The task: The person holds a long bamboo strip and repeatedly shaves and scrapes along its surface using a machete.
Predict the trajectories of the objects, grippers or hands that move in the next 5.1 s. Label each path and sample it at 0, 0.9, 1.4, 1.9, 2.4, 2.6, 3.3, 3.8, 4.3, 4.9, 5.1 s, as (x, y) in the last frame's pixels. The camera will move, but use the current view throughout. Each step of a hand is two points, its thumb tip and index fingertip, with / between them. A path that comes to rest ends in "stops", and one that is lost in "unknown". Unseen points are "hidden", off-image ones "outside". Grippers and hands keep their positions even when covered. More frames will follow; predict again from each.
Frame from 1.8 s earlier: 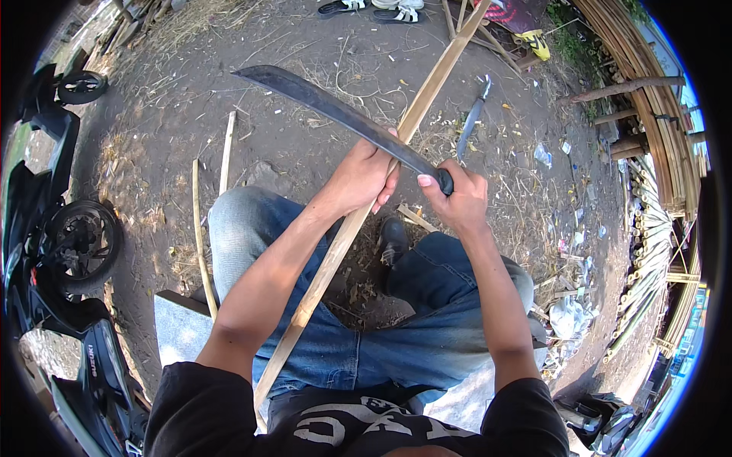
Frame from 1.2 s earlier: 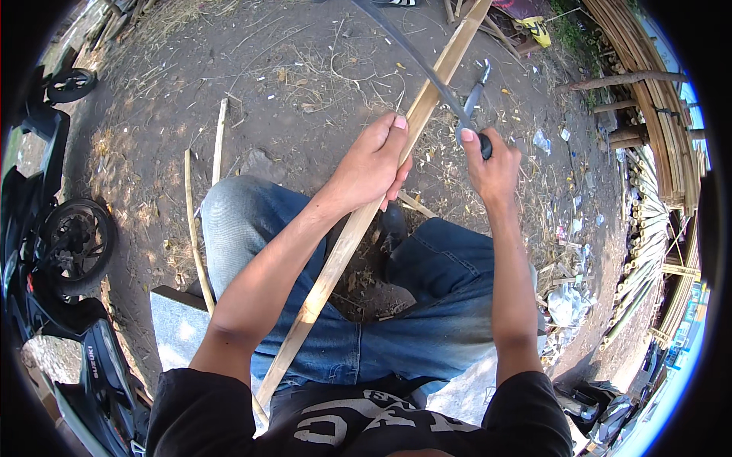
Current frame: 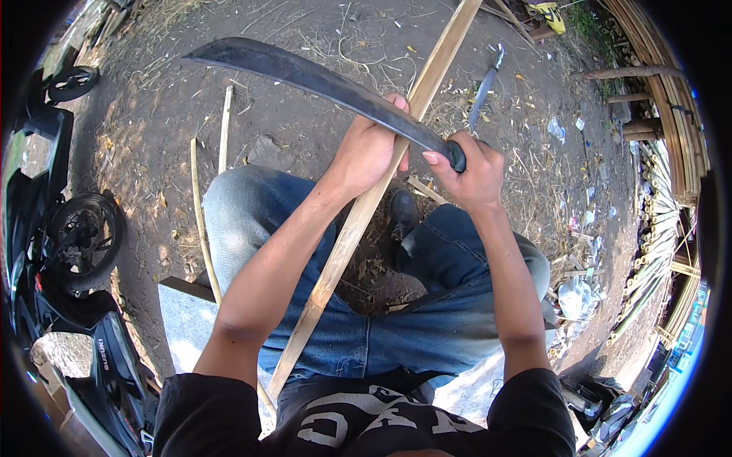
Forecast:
long bamboo strip: (380, 181) (384, 181) (388, 188) (379, 183) (367, 185) (369, 187) (360, 166) (356, 177) (362, 183) (346, 190) (348, 184)
machete with black handle: (349, 94) (458, 85) (466, 98) (447, 106) (398, 113) (413, 108) (306, 172) (293, 202) (294, 190) (279, 217) (291, 191)
left hand: (405, 98)/(410, 127) (416, 97)/(423, 114) (420, 109)/(427, 128) (409, 95)/(421, 114) (393, 87)/(405, 94) (393, 87)/(410, 96) (383, 73)/(401, 93) (381, 69)/(396, 88) (392, 71)/(403, 84) (379, 63)/(393, 82) (378, 60)/(391, 83)
right hand: (421, 152)/(451, 149) (476, 123)/(456, 147) (474, 121)/(464, 151) (462, 135)/(456, 165) (438, 156)/(441, 185) (435, 154)/(438, 183) (387, 205)/(401, 224) (374, 225)/(390, 235) (373, 228)/(386, 241) (362, 242)/(375, 246) (363, 238)/(372, 249)

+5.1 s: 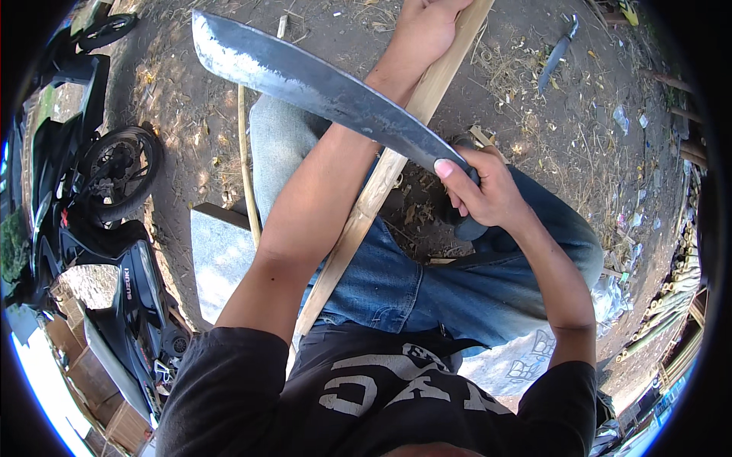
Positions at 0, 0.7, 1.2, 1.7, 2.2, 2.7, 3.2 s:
long bamboo strip: (420, 110) (402, 134) (400, 142) (404, 135) (421, 113) (419, 94) (417, 91)
machete with black handle: (355, 106) (316, 180) (318, 164) (323, 158) (400, 57) (328, 213) (355, 159)
right hand: (432, 170)/(438, 186) (410, 205)/(421, 210) (411, 199)/(423, 207) (418, 193)/(430, 201) (472, 133)/(492, 129) (398, 222)/(438, 183) (425, 173)/(480, 144)

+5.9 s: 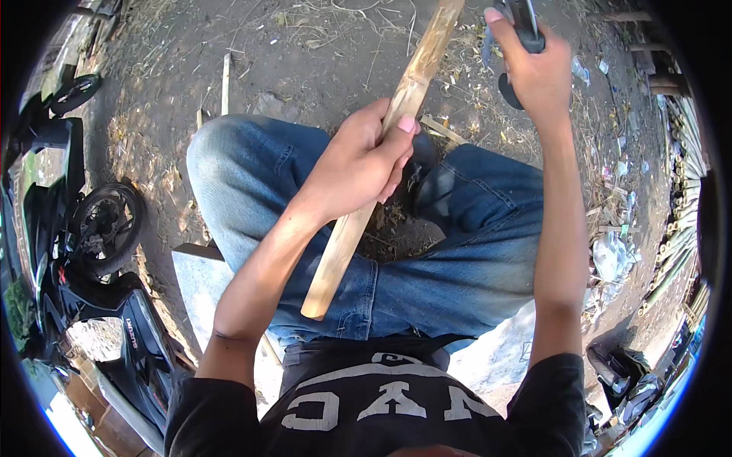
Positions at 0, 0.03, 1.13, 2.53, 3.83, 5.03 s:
long bamboo strip: (419, 74) (422, 68) (397, 29) (398, 86) (422, 166) (461, 9)
machete with black handle: (522, 14) (518, 5) outside outside (534, 60) outside
left hand: (408, 121)/(411, 142) (418, 112)/(418, 131) (378, 114)/(366, 112) (329, 233)/(333, 230) (299, 330)/(300, 329) (430, 51)/(441, 84)
right hand: (499, 20)/(502, 35) (496, 21)/(504, 37) (473, 39)/(489, 32) (489, 56)/(501, 48) (536, 77)/(544, 82) (520, 42)/(532, 45)

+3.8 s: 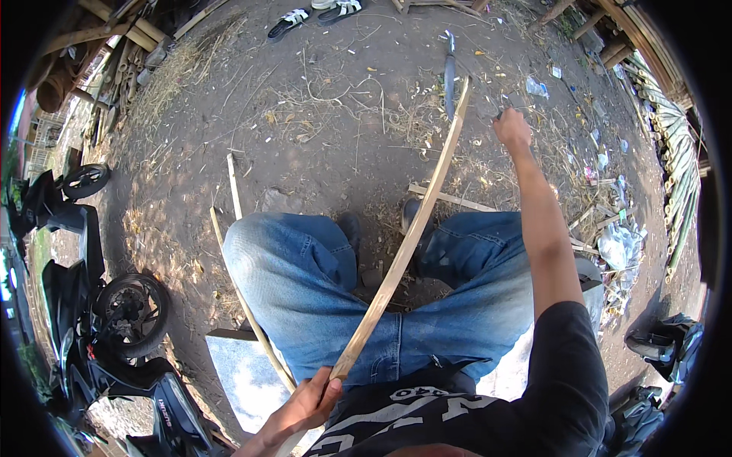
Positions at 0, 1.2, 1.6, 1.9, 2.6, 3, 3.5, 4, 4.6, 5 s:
long bamboo strip: (414, 232) (411, 104) (400, 110) (387, 115) (391, 143) (382, 143) (375, 139) (384, 147) (387, 140) (427, 131)
machete with black handle: (492, 105) (399, 44) (351, 137) (352, 145) (372, 117) (348, 169) (346, 153) (372, 100) (373, 109) (449, 41)
left hand: (337, 379)/(338, 380) (395, 146)/(410, 167) (388, 164)/(400, 183) (377, 171)/(394, 186) (381, 176)/(401, 195) (373, 173)/(394, 191) (370, 172)/(390, 193) (378, 178)/(395, 200) (375, 177)/(393, 198) (385, 195)/(403, 212)
right hand: (497, 121)/(506, 122) (464, 108)/(474, 105) (433, 152)/(443, 135) (436, 147)/(445, 130) (442, 144)/(448, 130) (431, 163)/(436, 146) (432, 155)/(440, 141) (451, 129)/(460, 121) (452, 133)/(461, 120) (482, 105)/(493, 102)

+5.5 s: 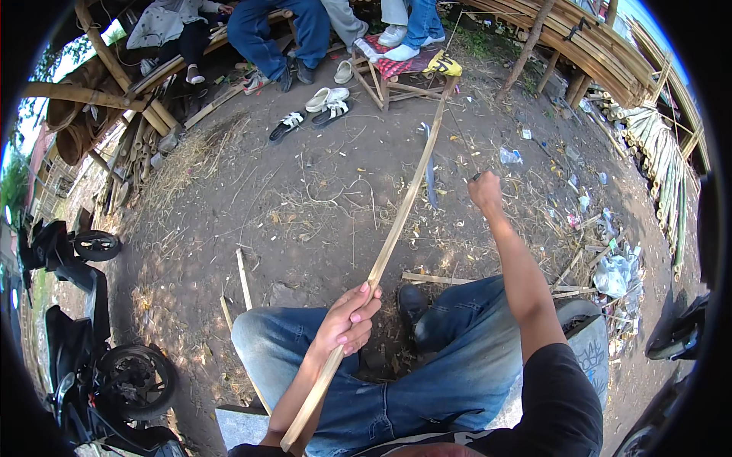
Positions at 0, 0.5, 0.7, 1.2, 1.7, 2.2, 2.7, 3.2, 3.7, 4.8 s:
long bamboo strip: (392, 238) (352, 231) (353, 250) (360, 259) (354, 261) (357, 261) (358, 263) (365, 264) (366, 255) (364, 248)
machete with black handle: (464, 149) (372, 183) (327, 269) (332, 225) (356, 193) (350, 214) (349, 238) (349, 260) (355, 208) (337, 268)
left hand: (361, 284)/(378, 295) (343, 270)/(361, 282) (356, 274)/(366, 288) (358, 278)/(372, 291) (345, 277)/(359, 283) (349, 283)/(359, 291) (352, 277)/(366, 289) (364, 278)/(376, 296) stops
right hand: (468, 181)/(477, 180) (428, 226)/(435, 216) (397, 266)/(400, 252) (400, 248)/(407, 240) (411, 221)/(416, 210) (409, 228)/(413, 218) (411, 233)/(415, 224) (409, 239)/(411, 227) (418, 224)/(424, 213) (403, 258)/(403, 244)

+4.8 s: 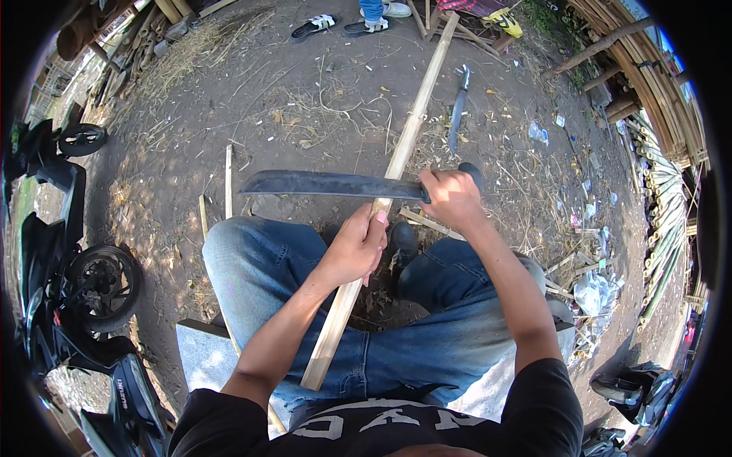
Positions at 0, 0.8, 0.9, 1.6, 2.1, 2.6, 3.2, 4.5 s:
long bamboo strip: (395, 171) (426, 175) (421, 180) (395, 158) (378, 145) (367, 158) (371, 150) (386, 173)
machete with black handle: (349, 185) (442, 94) (426, 106) (414, 114) (370, 158) (359, 143) (351, 177) (388, 123)
left hand: (387, 212)/(388, 228) (403, 226)/(401, 241) (403, 226)/(401, 241) (389, 208)/(390, 222) (372, 200)/(374, 215) (368, 198)/(368, 210) (369, 200)/(374, 214) (382, 206)/(387, 223)
right hand: (426, 196)/(433, 181) (466, 149)/(478, 142) (462, 156)/(474, 150) (465, 166)/(475, 157) (439, 183)/(447, 167) (434, 177)/(442, 161) (429, 185)/(437, 168) (442, 169)/(451, 154)

